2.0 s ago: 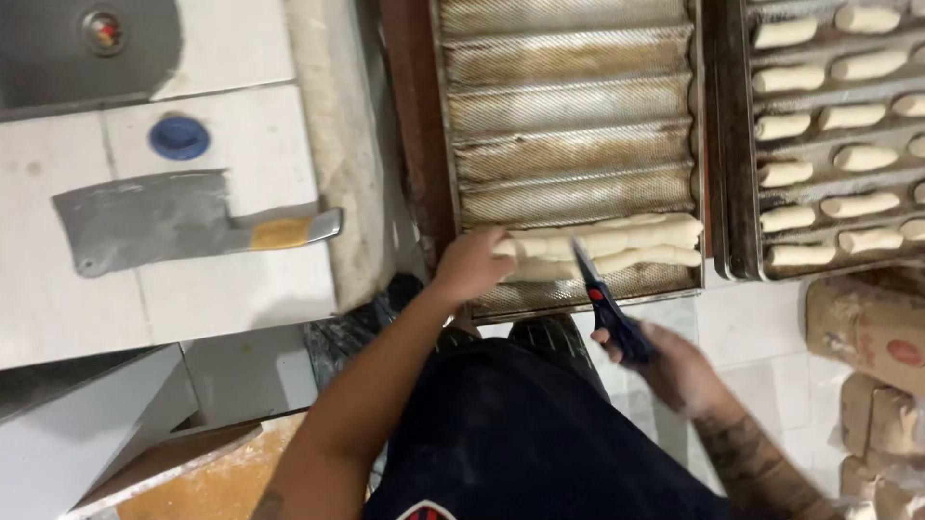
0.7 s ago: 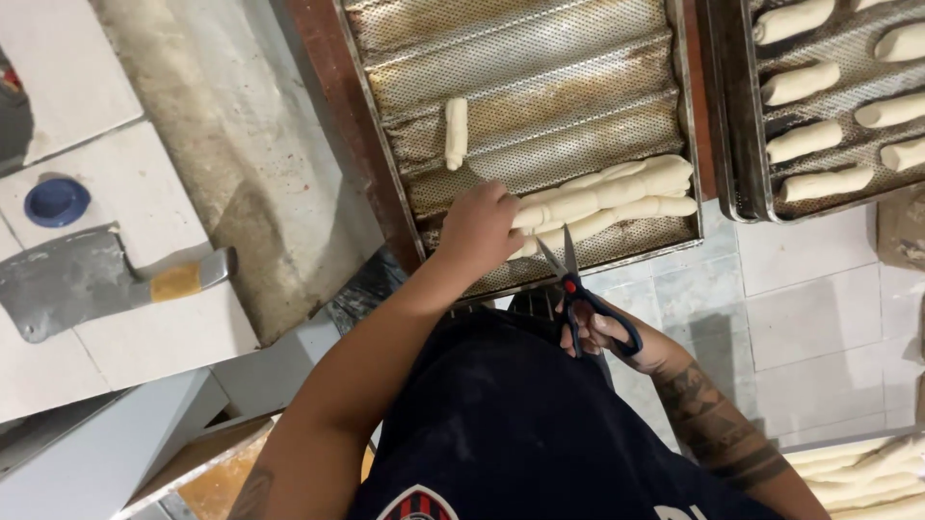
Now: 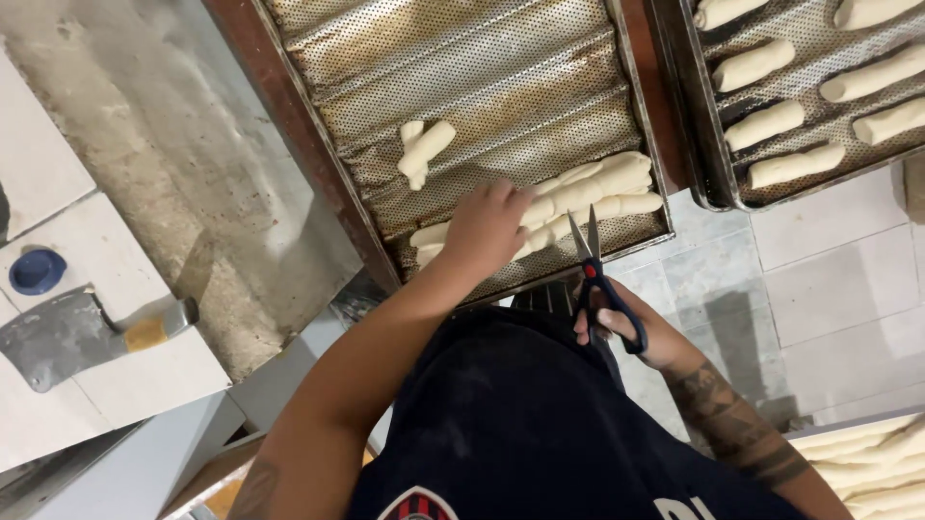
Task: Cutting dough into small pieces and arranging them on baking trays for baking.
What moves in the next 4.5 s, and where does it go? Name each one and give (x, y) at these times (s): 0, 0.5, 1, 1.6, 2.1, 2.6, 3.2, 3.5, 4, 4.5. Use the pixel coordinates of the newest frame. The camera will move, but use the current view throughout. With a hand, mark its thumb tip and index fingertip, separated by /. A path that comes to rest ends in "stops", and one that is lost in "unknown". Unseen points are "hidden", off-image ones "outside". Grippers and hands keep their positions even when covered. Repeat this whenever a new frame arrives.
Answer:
blue-handled scissors: (590, 270) (593, 242) (617, 220) (669, 220) (648, 213) (540, 271) (496, 327) (495, 310) (559, 318) (555, 288)
long dough rope: (585, 192) (592, 183) (605, 183) (620, 186) (500, 66) stops
long dough rope: (556, 230) (556, 230) (556, 230) (556, 230) (556, 230) (537, 239) (528, 242) (528, 243) (559, 232) (580, 220)
short dough piece: hidden hidden (503, 123) (467, 65) stops
short dough piece: hidden hidden hidden hidden hidden hidden hidden (471, 296) (426, 112) (426, 112)
left hand: (524, 227)/(530, 196) (569, 217)/(561, 190) (518, 143)/(516, 110) (618, 203)/(605, 183) (435, 186)/(431, 167) (448, 281)/(426, 264) (441, 303)/(436, 299) (448, 324)/(440, 323) (485, 264)/(479, 260) (518, 288)/(515, 276)
right hand: (597, 310)/(578, 291) (627, 270)/(578, 278) (619, 257)/(598, 249) (654, 254)/(649, 248) (631, 251)/(627, 241) (536, 322)/(533, 295) (504, 361)/(493, 348) (501, 351)/(489, 329) (559, 356)/(559, 352) (550, 324)/(553, 315)

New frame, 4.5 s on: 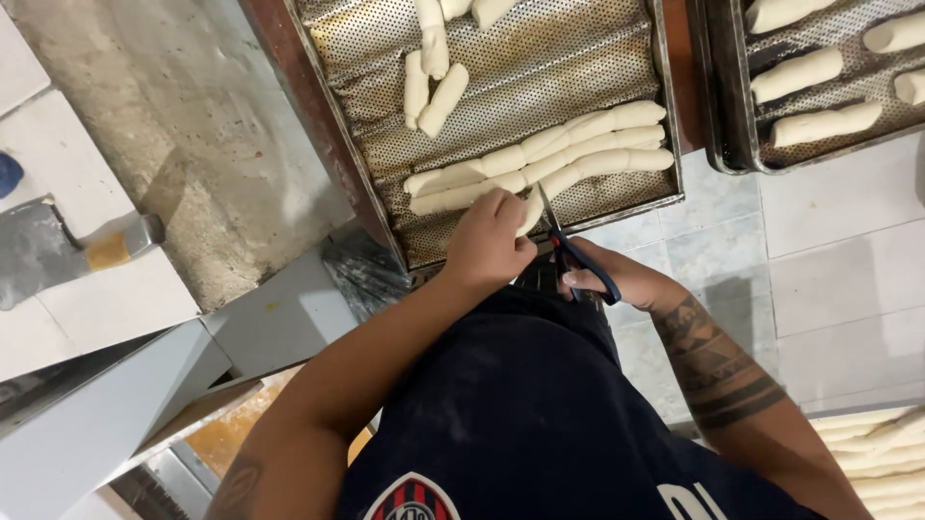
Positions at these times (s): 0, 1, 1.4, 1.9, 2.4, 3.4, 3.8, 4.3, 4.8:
blue-handled scissors: (556, 238) (634, 235) (633, 221) (654, 219) (717, 211) (603, 216) (509, 243) (481, 233) (470, 218)
long dough rope: (590, 165) (623, 160) (644, 157) (669, 150) (662, 159) outside stops
short dough piece: (529, 214) outside stops
short dough piece: hidden hidden (589, 190) (580, 179) (539, 28) stops
left hand: (517, 239)/(515, 225) (575, 205)/(573, 180) (608, 210)/(600, 192) (589, 185)/(593, 155) (649, 158)/(644, 162) (456, 195)/(435, 179) (457, 199)/(456, 180) (441, 195)/(440, 169) (438, 199)/(437, 180)
right hand: (548, 275)/(552, 269) (634, 267)/(616, 248) (646, 255)/(638, 251) (667, 261)/(666, 255) (713, 254)/(709, 243) (602, 266)/(601, 245) (519, 280)/(513, 269) (497, 256)/(476, 261) (468, 256)/(470, 256)

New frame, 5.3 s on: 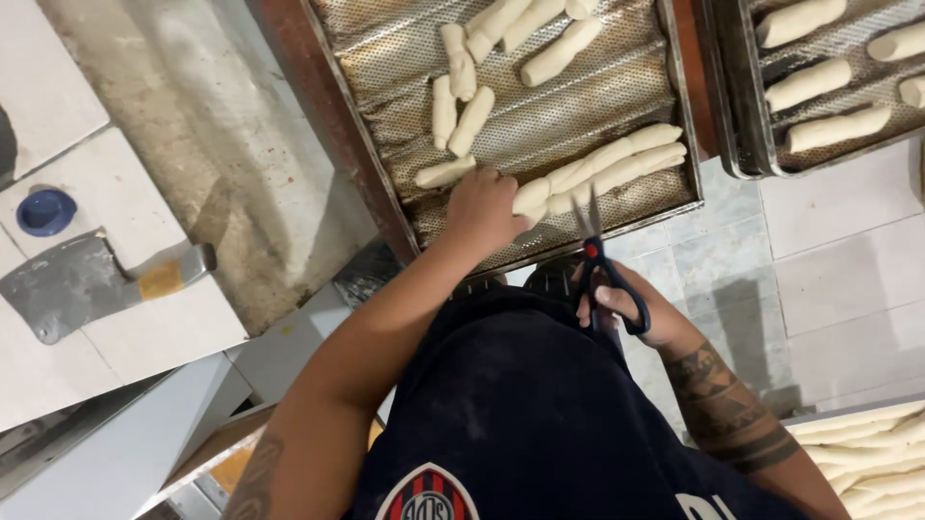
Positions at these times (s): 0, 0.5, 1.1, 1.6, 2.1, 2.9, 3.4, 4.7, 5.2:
blue-handled scissors: (591, 251) (595, 234) (583, 201) (635, 199) (647, 223) (700, 149) (703, 181) (508, 246) (572, 242)
long dough rope: (596, 160) (599, 149) (606, 140) (630, 134) (640, 135) (667, 112) (623, 94) stops
long dough rope: (593, 186) (593, 186) (593, 186) (593, 186) (593, 186) (593, 186) (593, 186) (559, 164) (591, 153)
short dough piece: hidden hidden (535, 168) (529, 121) (522, 133) stops
short dough piece: hidden hidden hidden hidden hidden (635, 110) (591, 56) (580, 62) (580, 62)
short dough piece: hidden hidden hidden hidden hidden hidden hidden (477, 238) (436, 216)
left hand: (528, 224)/(509, 198) (548, 170)/(531, 158) (538, 180)/(532, 171) (530, 134)/(525, 90) (600, 170)/(591, 150) (689, 105)/(675, 103) (620, 95)/(626, 51) (480, 254)/(473, 231) (520, 203)/(518, 186)
right hand: (596, 288)/(579, 279) (620, 258)/(585, 275) (583, 242)/(560, 228) (616, 245)/(605, 233) (651, 261)/(615, 237) (720, 176)/(663, 199) (680, 224)/(664, 222) (520, 282)/(530, 281) (582, 270)/(570, 264)

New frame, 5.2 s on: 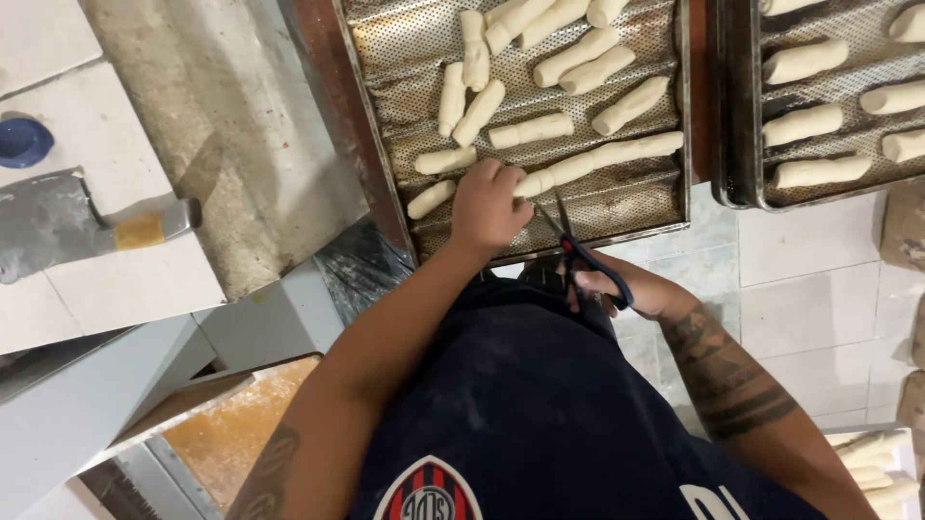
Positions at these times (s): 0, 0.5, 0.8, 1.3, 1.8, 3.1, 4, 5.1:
blue-handled scissors: (568, 244) (612, 227) (621, 226) (661, 195) (498, 237) (260, 451) stops
long dough rope: (596, 159) (614, 151) (632, 153) (632, 162) stops
short dough piece: (529, 186) (469, 188) (482, 193) stops
short dough piece: hidden hidden (589, 172) (570, 166) (561, 175) (561, 175) outside hidden
left hand: (518, 199)/(519, 182) (548, 191)/(553, 162) (581, 188)/(586, 163) (571, 191)/(572, 136) (529, 244)/(539, 241) (368, 340)/(358, 325) (429, 344)/(423, 336) (427, 382)/(422, 382)
right hand: (573, 272)/(560, 266) (608, 266)/(611, 262) (636, 248)/(619, 253) (661, 242)/(661, 226) (539, 286)/(509, 241) (539, 306)/(545, 281) outside outside

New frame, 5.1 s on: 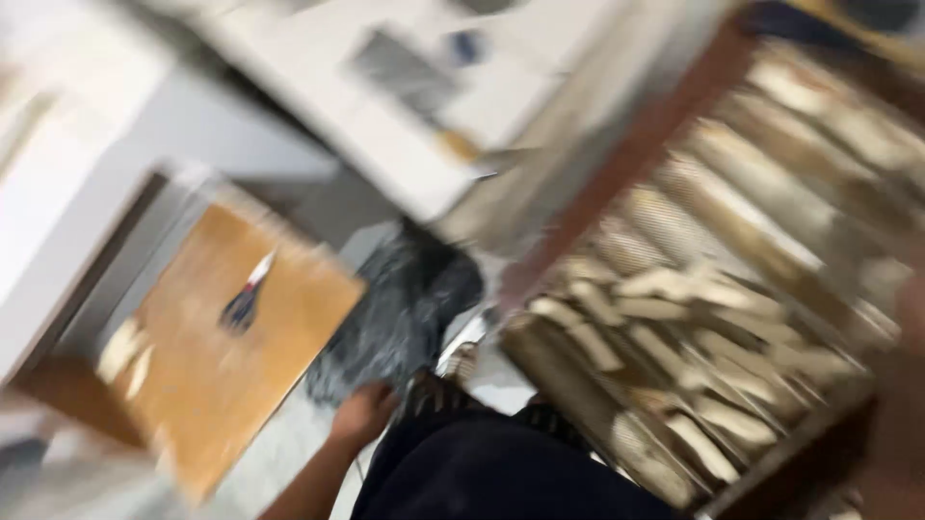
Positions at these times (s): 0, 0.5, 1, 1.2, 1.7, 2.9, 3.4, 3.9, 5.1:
blue-handled scissors: (249, 293) (259, 276) (395, 458) outside outside outside outside (490, 498) (268, 292)
short dough piece: (745, 296) (745, 296) (745, 296) (745, 296) (745, 296) (745, 296) (745, 296) (745, 296) (721, 281)
short dough piece: hidden hidden hidden hidden hidden outside outside (325, 380) (431, 341)
left hand: (396, 394)/(389, 389) (276, 291)/(262, 271) (390, 361)/(394, 356) outside outside outside outside (325, 391)/(326, 381) (442, 355)/(438, 338)
right hand: (904, 159)/(861, 171) (521, 471)/(527, 461) outside outside outside outside outside outside/(482, 519) (706, 300)/(731, 275)

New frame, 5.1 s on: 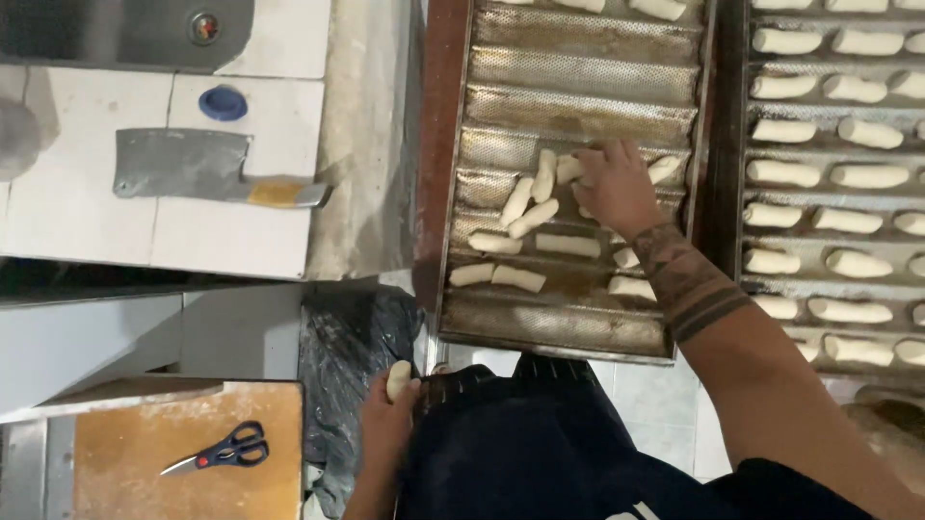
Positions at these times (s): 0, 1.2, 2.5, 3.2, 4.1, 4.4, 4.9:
long dough rope: (614, 174) (614, 174) (614, 174) (614, 174) (614, 161) (592, 154) (575, 61)
short dough piece: (543, 175) (543, 175) (577, 165) (648, 34) (660, 35) stops
short dough piece: (574, 168) (500, 21) (510, 27) stops
short dough piece: (397, 380) (439, 280) (550, 157) (533, 159) (514, 71) (501, 51) (501, 51)
left hand: (415, 384)/(402, 374) (453, 280)/(444, 268) (563, 177)/(539, 147) (527, 159)/(534, 140) (509, 67)/(526, 56) (510, 81)/(515, 59) (527, 201)/(514, 180)
right hand: (572, 188)/(575, 158) (502, 25)/outside (580, 187)/(583, 158) (645, 46)/(652, 25) (632, 163)/(633, 143) (605, 164)/(603, 142) (561, 114)/(562, 97)

